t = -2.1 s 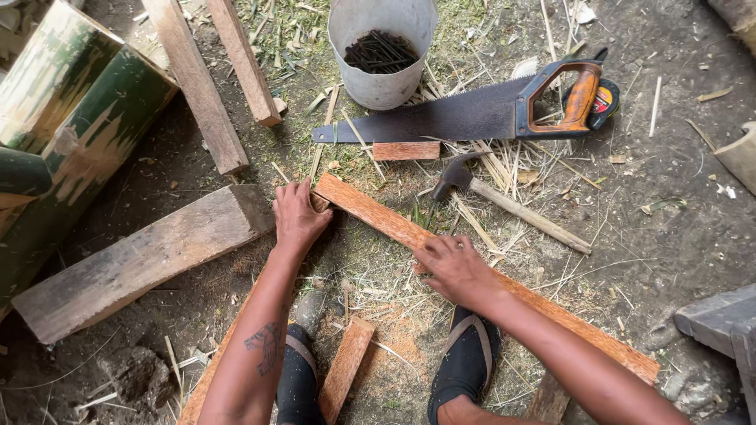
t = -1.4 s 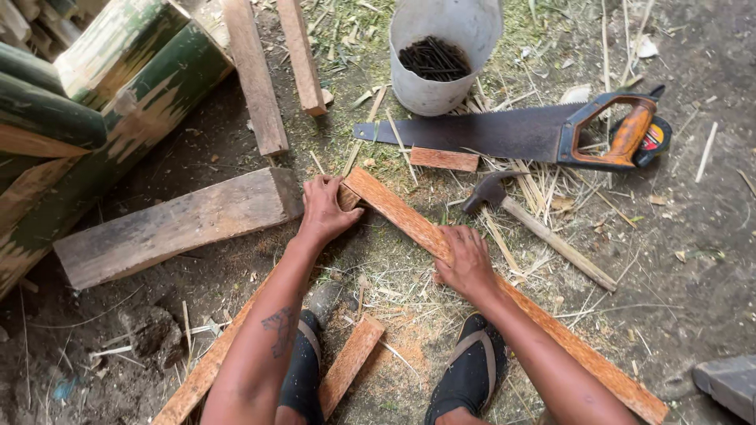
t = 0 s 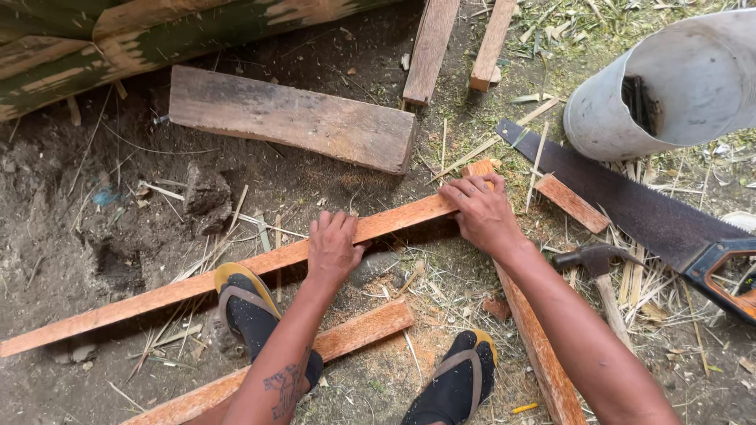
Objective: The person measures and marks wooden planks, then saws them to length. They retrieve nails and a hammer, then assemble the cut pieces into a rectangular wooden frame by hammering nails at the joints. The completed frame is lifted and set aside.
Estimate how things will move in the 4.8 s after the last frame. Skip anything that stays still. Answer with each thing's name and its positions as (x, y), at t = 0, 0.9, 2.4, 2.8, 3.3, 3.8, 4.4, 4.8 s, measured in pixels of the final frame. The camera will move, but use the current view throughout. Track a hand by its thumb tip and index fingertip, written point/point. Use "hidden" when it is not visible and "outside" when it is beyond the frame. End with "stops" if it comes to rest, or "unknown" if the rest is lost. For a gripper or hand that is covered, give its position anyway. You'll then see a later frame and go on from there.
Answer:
reddish wooden plank: (534, 336) (534, 336) (523, 276) (553, 329) (574, 356) (538, 340) (530, 338) (525, 350)
long reddish wooden plank: (248, 267) (230, 254) (253, 251) (271, 242) (303, 237) (328, 225) (316, 221) (300, 231)
left hand: (362, 249)/(351, 220) (357, 218)/(343, 198) (352, 240)/(324, 229) (364, 233)/(334, 225) (446, 208)/(442, 182) (456, 207)/(464, 164) (457, 191)/(463, 160) (464, 197)/(464, 166)
right hand: (457, 209)/(440, 187) (448, 182)/(431, 162) (499, 250)/(519, 230) (510, 241)/(522, 223) (510, 259)/(542, 237) (512, 317)/(561, 297) (546, 363)/(559, 336) (534, 349)/(556, 328)

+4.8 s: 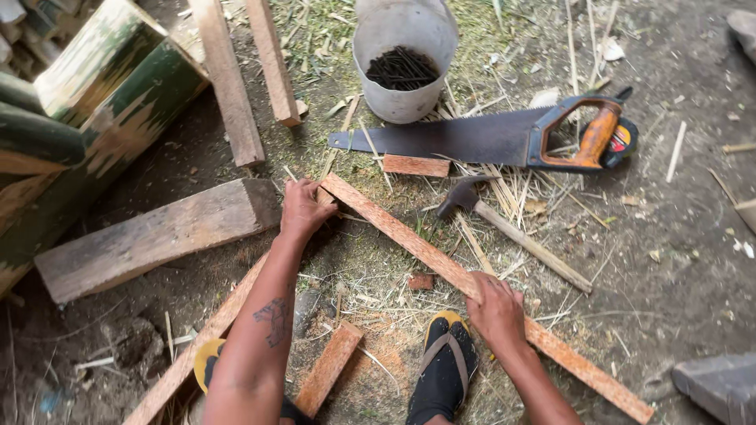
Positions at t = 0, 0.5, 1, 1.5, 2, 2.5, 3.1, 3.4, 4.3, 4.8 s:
reddish wooden plank: (487, 296) (465, 284) (473, 290) (473, 290) (473, 290) (473, 290) (473, 290) (473, 290) (477, 296) (489, 271)
long reddish wooden plank: (219, 321) (275, 266) stops
thick weathered wooden block: (159, 238) (159, 238) (152, 252) (147, 246) (155, 180) (167, 158) stops
white plastic nail container: (404, 57) (404, 57) (404, 57) (368, 19) outside outside stops
hand saw with orange handle: (490, 137) (490, 137) (490, 137) (490, 137) (490, 137) (476, 137) (523, 67) (514, 51) stops
short reddish wood offcut: (416, 165) (416, 165) (416, 165) (416, 165) (416, 165) (415, 164) (412, 160) (421, 141) (502, 102) (502, 102)
claw hammer with wooden handle: (510, 231) (510, 231) (510, 231) (510, 231) (510, 231) (510, 231) (510, 231) (510, 231) (407, 239) (435, 250)
metal nail: hidden hidden hidden hidden hidden hidden hidden hidden (352, 167) (376, 128)
left hand: (336, 210)/(322, 185) (243, 143)/(241, 146) (237, 239)/(242, 168) (199, 203)/(195, 130) (202, 89)/(168, 20) (345, 118)/(350, 123) (388, 27)/(400, 15) (403, 101)/(402, 112) (355, 158)/(352, 172) (381, 124)/(375, 139)
right hand: (466, 295)/(473, 266) (376, 228)/(370, 204) (365, 138)/(356, 121) (345, 69)/(338, 66) outside (450, 180)/(443, 147) (456, 130)/(483, 115) (429, 142)/(428, 138) (368, 230)/(392, 219) (410, 210)/(410, 202)

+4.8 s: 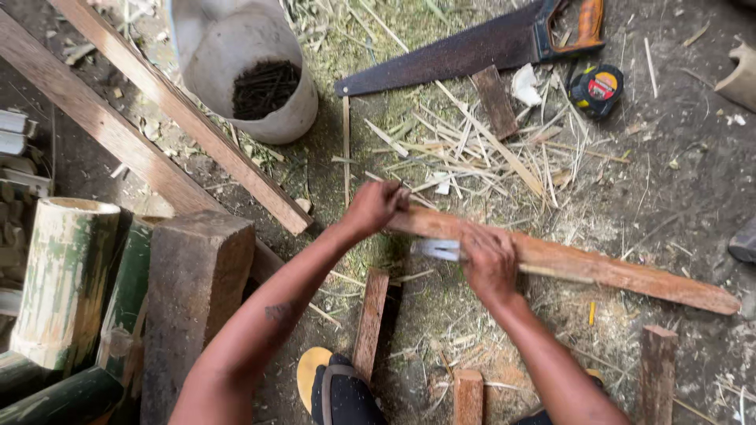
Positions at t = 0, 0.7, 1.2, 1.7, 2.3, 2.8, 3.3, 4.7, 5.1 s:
reddish wooden plank: (565, 262) (560, 282) (560, 282) (560, 282) (560, 282) (560, 282) (560, 282) (538, 270) (547, 273)
claw hammer with wooden handle: (496, 262) (458, 278) (460, 300) (459, 295) (457, 282) (461, 292) (462, 267) (482, 183) (497, 166)
metal nail: (399, 192) (387, 223) (391, 230) (387, 238) (394, 245) (393, 246) (387, 238) stops
left hand: (404, 188)/(402, 202) (392, 226)/(396, 219) (383, 238)/(398, 228) (383, 247)/(394, 229) (385, 250)/(395, 230) (390, 244)/(396, 229) (389, 249)/(371, 222) (462, 276)/(468, 231) (468, 277)/(460, 248)
right hand: (467, 247)/(462, 240) (455, 278)/(443, 269) (466, 307)/(458, 306) (470, 310)/(464, 291) (469, 295)/(468, 294) (469, 303)/(464, 298) (469, 283)/(470, 296) (484, 201)/(492, 204) (495, 266)/(487, 217)

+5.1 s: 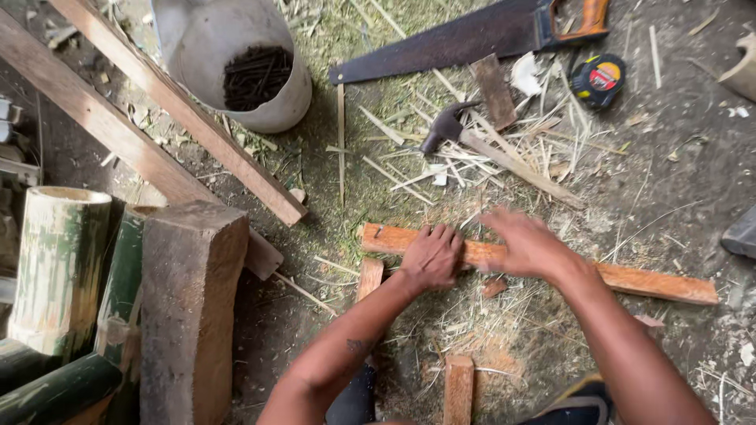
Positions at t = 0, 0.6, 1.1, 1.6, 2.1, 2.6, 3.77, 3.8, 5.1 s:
reddish wooden plank: (539, 264) (537, 270) (535, 269) (544, 283) (533, 281) (537, 283) (542, 282) (541, 281) (531, 277)
claw hammer with wooden handle: (496, 156) (496, 156) (496, 156) (496, 156) (496, 156) (496, 156) (496, 156) (496, 156) (481, 170)
left hand: (460, 268)/(453, 239) (444, 271)/(452, 255) (442, 279)/(457, 256) (438, 280)/(449, 255) (438, 269)/(443, 255) (445, 271)/(445, 259) (435, 275)/(443, 259) (435, 275)/(443, 259) (444, 275)/(442, 260)
right hand: (487, 257)/(480, 208) (485, 274)/(475, 250) (496, 291)/(487, 255) (492, 292)/(492, 260) (512, 289)/(490, 261) (518, 293)/(494, 264) (474, 248)/(479, 207) (478, 225)/(487, 189) (471, 155)/(469, 161)

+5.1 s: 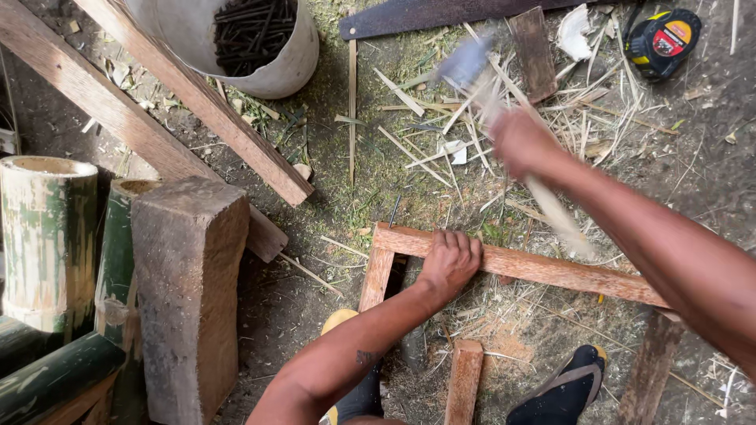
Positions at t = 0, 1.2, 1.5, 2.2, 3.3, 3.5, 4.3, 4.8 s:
reddish wooden plank: (561, 274) (559, 272) (557, 270) (546, 272) (535, 278) (551, 272) (547, 270) (551, 277)
claw hammer with wooden handle: (514, 148) (540, 135) (492, 226) (560, 87) (478, 251) (538, 149) (490, 214) (468, 155)
left hand: (459, 257)/(458, 242) (457, 260)/(461, 244) (458, 256)/(462, 239) (454, 262)/(458, 243) (448, 264)/(452, 251) (454, 259)/(458, 246) (452, 265)/(461, 245) (330, 161)/(334, 156)
right hand: (504, 129)/(501, 135) (513, 130)/(510, 139) (464, 186)/(464, 195) (544, 73)/(533, 84) (480, 201)/(467, 171) (505, 151)/(497, 153) (457, 220)/(461, 223) (408, 117)/(412, 106)

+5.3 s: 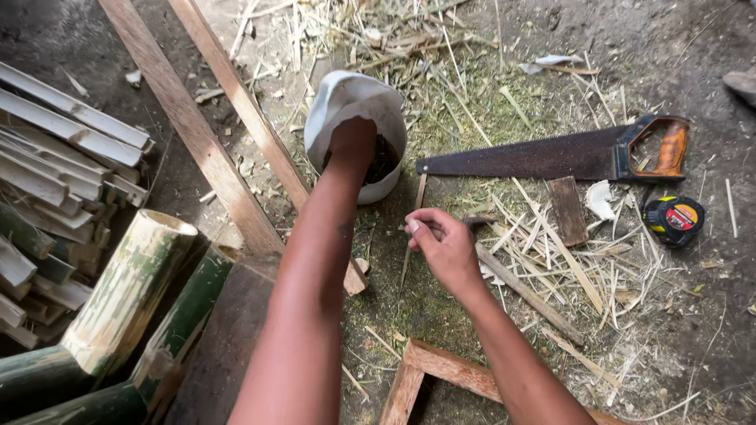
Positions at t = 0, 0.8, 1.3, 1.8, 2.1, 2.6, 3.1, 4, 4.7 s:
reddish wooden plank: (567, 407) (567, 407) (567, 407) (567, 407) (567, 407) (567, 407) (567, 407) (567, 407) (600, 418)
claw hammer with wooden handle: (508, 277) (508, 277) (508, 277) (506, 306) (508, 335) (525, 326) (532, 337) (532, 349) (600, 247)
metal nail: hidden (367, 139) (399, 200) (430, 330) (425, 331) (426, 331) (426, 331) (431, 331) hidden
left hand: (363, 135)/(364, 136) (369, 153)/(363, 142) (406, 212)/(406, 213) (437, 322)/(436, 330) (432, 322)/(430, 331) (432, 322)/(431, 333) (431, 326)/(429, 335) (434, 323)/(429, 325) (479, 393)/(495, 369)
right hand: (413, 224)/(409, 218) (418, 252)/(415, 247) (470, 257)/(474, 245) (491, 299)/(492, 305) (494, 326)/(490, 335) (509, 321)/(514, 338) (516, 305)/(519, 319) (498, 329)/(506, 344) (563, 229)/(560, 242)

